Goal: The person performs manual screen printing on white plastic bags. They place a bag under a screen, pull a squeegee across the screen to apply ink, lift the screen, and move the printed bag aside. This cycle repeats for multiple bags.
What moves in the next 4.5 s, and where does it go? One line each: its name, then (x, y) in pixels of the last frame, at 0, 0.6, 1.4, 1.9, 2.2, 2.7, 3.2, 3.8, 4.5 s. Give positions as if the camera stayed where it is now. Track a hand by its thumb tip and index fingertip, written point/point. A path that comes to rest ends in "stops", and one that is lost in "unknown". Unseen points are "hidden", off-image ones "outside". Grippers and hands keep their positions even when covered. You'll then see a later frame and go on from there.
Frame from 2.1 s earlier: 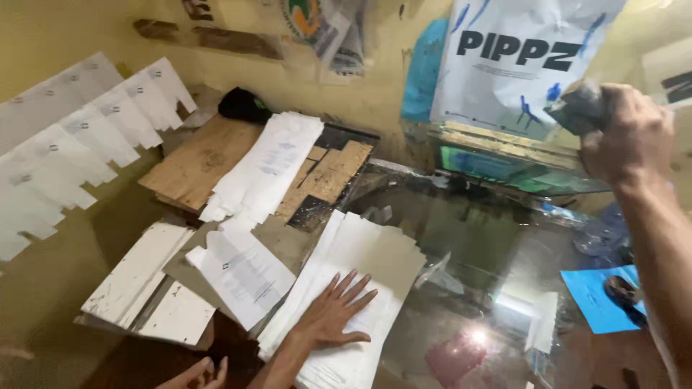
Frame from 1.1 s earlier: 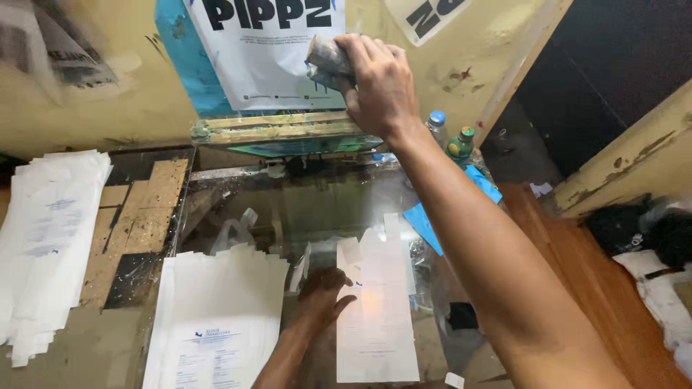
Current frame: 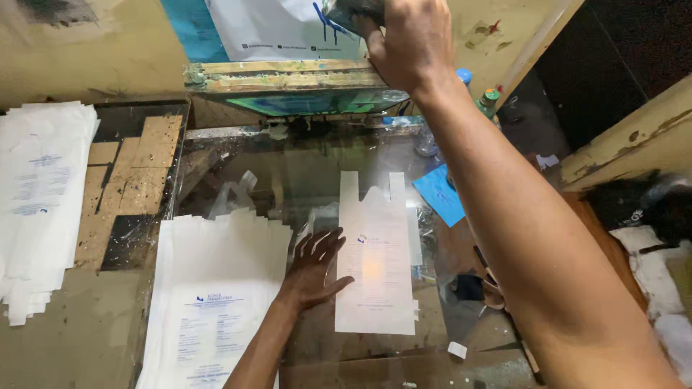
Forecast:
ink-stained wooden squeegee: (355, 13) (354, 5) (350, 56) (357, 151) (357, 162) (363, 223) (364, 194) (363, 160) outside
hinged wooden printing screen: (303, 90) (303, 89) (284, 127) (328, 199) (328, 199) (324, 198) (326, 195) (319, 185) (301, 91)
white plastic bag: (374, 259) (375, 260) (336, 307) (336, 307) (336, 307) (336, 307) (336, 307) (336, 307) (366, 264)
left hand: (352, 285)/(346, 245) (352, 284)/(347, 247) (272, 215)/(288, 197) (308, 278)/(315, 286) (304, 283)/(309, 286) (306, 283)/(311, 285) (301, 280)/(312, 284) (280, 266)/(299, 269) (338, 223)/(341, 218)
right hand: (363, 25)/(384, 2) (366, 29)/outside (365, 85)/(365, 51) (372, 164)/(361, 147) (371, 172)/(358, 154) (369, 237)/(366, 215) (373, 215)/(365, 191) (374, 181)/(369, 152) (365, 27)/outside

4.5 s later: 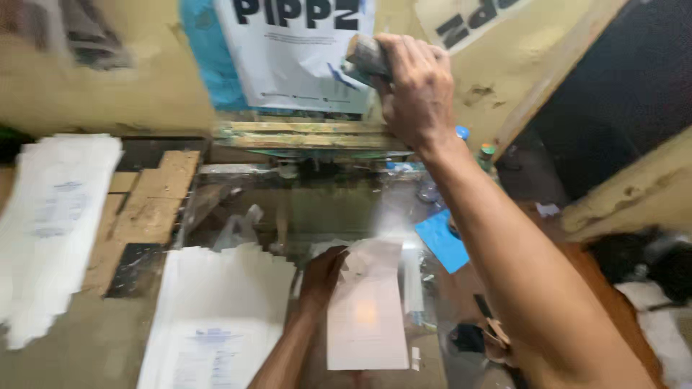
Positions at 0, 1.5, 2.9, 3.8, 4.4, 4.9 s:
white plastic bag: (368, 305) (101, 329) hidden hidden hidden hidden
white plastic bag: (220, 327) (380, 321) (379, 308) (377, 304) stops
left hand: (342, 261)/(345, 256) (416, 328)/(406, 296) (356, 330)/(354, 291) (357, 325)/(351, 286) (353, 323)/(351, 285) (342, 301)/(342, 267)
right hand: (376, 90)/(377, 51) (387, 93)/(389, 56) (383, 89)/(386, 50) (390, 88)/(397, 51) (390, 90)/(393, 54) (388, 93)/(389, 55)

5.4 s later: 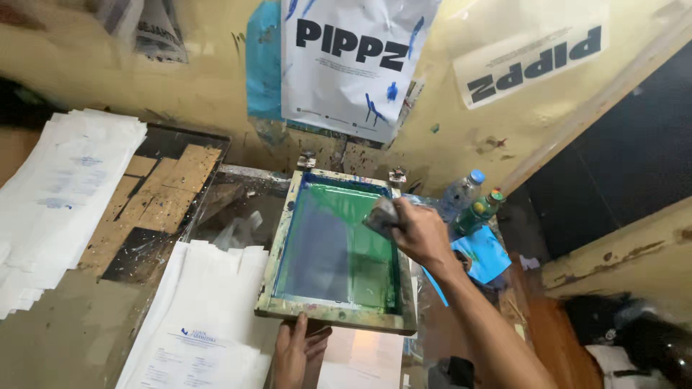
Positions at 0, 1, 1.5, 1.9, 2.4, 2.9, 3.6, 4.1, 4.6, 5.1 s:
ink-stained wooden squeegee: (383, 217) (366, 270) (412, 120) (406, 86) (418, 95) (409, 97) (418, 94) (419, 95) (420, 94) (417, 100)
hinged wooden printing screen: (339, 249) (336, 249) (349, 175) (350, 149) (375, 163) (355, 161) (365, 157) (364, 159) (366, 157) (359, 159)
white plastic bag: (362, 360) (362, 360) (362, 360) (355, 316) outside outside hidden hidden hidden hidden
white plastic bag: (202, 330) (202, 330) (202, 330) (202, 330) (202, 330) (224, 306) (373, 336) (375, 326) stops
left hand: (305, 321)/(311, 329) (301, 330)/(308, 335) (365, 265)/(360, 234) (306, 280)/(310, 275) (5, 346)/outside (230, 332)/(234, 307) (358, 330)/(360, 304) (352, 337)/(355, 302) stops
right hand: (390, 235)/(394, 215) (375, 280)/(370, 267) (417, 141)/(428, 116) (413, 115)/(424, 79) (428, 117)/(438, 90) (416, 125)/(420, 92) (417, 119)/(431, 89) (417, 119)/(432, 88) (417, 121)/(431, 91) (420, 123)/(434, 98)

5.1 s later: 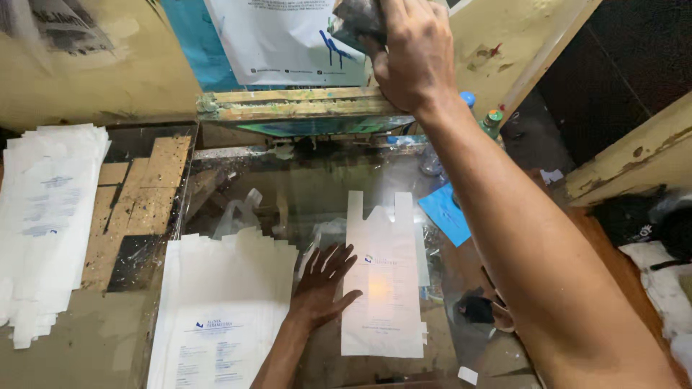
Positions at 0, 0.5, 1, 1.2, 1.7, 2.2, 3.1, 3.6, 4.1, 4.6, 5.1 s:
ink-stained wooden squeegee: (359, 21) (359, 28) (359, 30) (360, 28) (377, 152) (359, 174) (361, 216) (362, 206) (361, 5) (366, 8) (356, 22)
hinged wooden printing screen: (310, 113) (312, 111) (313, 112) (313, 112) (325, 212) (330, 214) (326, 216) (325, 216) (308, 101) (328, 103) (307, 121)
white plastic bag: (382, 281) (381, 279) (381, 279) (382, 279) (363, 327) (363, 327) (363, 327) (363, 327) (363, 327) (175, 326) outside
left hand: (360, 298)/(356, 262) (360, 296)/(358, 261) (360, 297)/(357, 261) (357, 289)/(352, 252) (302, 286)/(306, 293) (307, 299)/(314, 293) (302, 301)/(310, 306) (290, 301)/(306, 303) (359, 231)/(354, 215) (93, 330)/(100, 325) outside
right hand: (372, 50)/(379, 12) (372, 42)/(394, 28) (373, 43)/(393, 23) (371, 45)/(389, 20) (387, 182)/(392, 153) (370, 192)/(362, 172) (372, 232)/(363, 211) (374, 218)/(366, 198) (376, 38)/outside (381, 41)/outside (387, 61)/(373, 7)

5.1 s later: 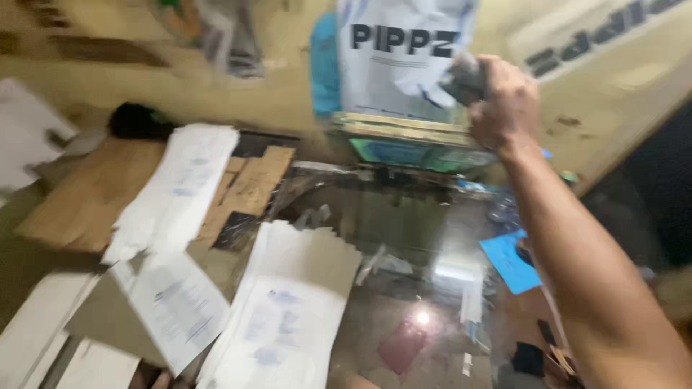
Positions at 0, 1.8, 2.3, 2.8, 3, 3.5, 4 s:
ink-stained wooden squeegee: (465, 79) hidden hidden (494, 68) (478, 68) (471, 75) (471, 70)
hinged wooden printing screen: (409, 145) hidden hidden (435, 135) (436, 136) (432, 140) (426, 135)
bunch of white plastic bags: (182, 189) (174, 208) (143, 199) (183, 150) (210, 161) (299, 303) (290, 286)
left hand: (230, 359)/(232, 358) (224, 128)/(231, 120) (201, 138)/(207, 140) (109, 116)/(101, 125) (120, 198)/(118, 195) (263, 343)/(219, 343) (300, 343)/(293, 313)

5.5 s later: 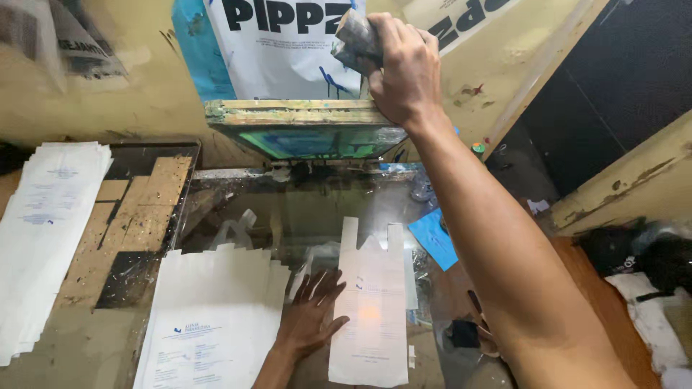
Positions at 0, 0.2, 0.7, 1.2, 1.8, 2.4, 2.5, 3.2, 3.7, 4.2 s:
ink-stained wooden squeegee: (358, 42) (359, 40) (359, 43) (357, 42) (357, 197) (354, 274) (356, 244) (359, 268) (359, 202) (347, 46)
hinged wooden printing screen: (311, 128) (311, 128) (310, 126) (312, 130) (324, 236) (322, 235) (319, 233) (324, 235) (317, 226) (306, 134)
white plastic bag: (370, 310) (367, 304) (367, 302) (347, 346) stops
left hand: (348, 325)/(348, 289) (345, 321)/(344, 289) (346, 321)/(346, 289) (328, 299)/(332, 267) (292, 312)/(302, 322) (295, 324)/(301, 327) (294, 325)/(300, 327) (295, 324)/(303, 327) (282, 312)/(299, 315) (349, 258)/(343, 237)
right hand: (367, 74)/(371, 35) (369, 73)/(371, 31) (372, 68)/(379, 39) (369, 73)/(372, 35) (371, 206)/(365, 186) (354, 280)/(357, 258) (366, 266)/(363, 243) (362, 282)/(359, 258) (365, 223)/(365, 198) (359, 69)/(363, 33)

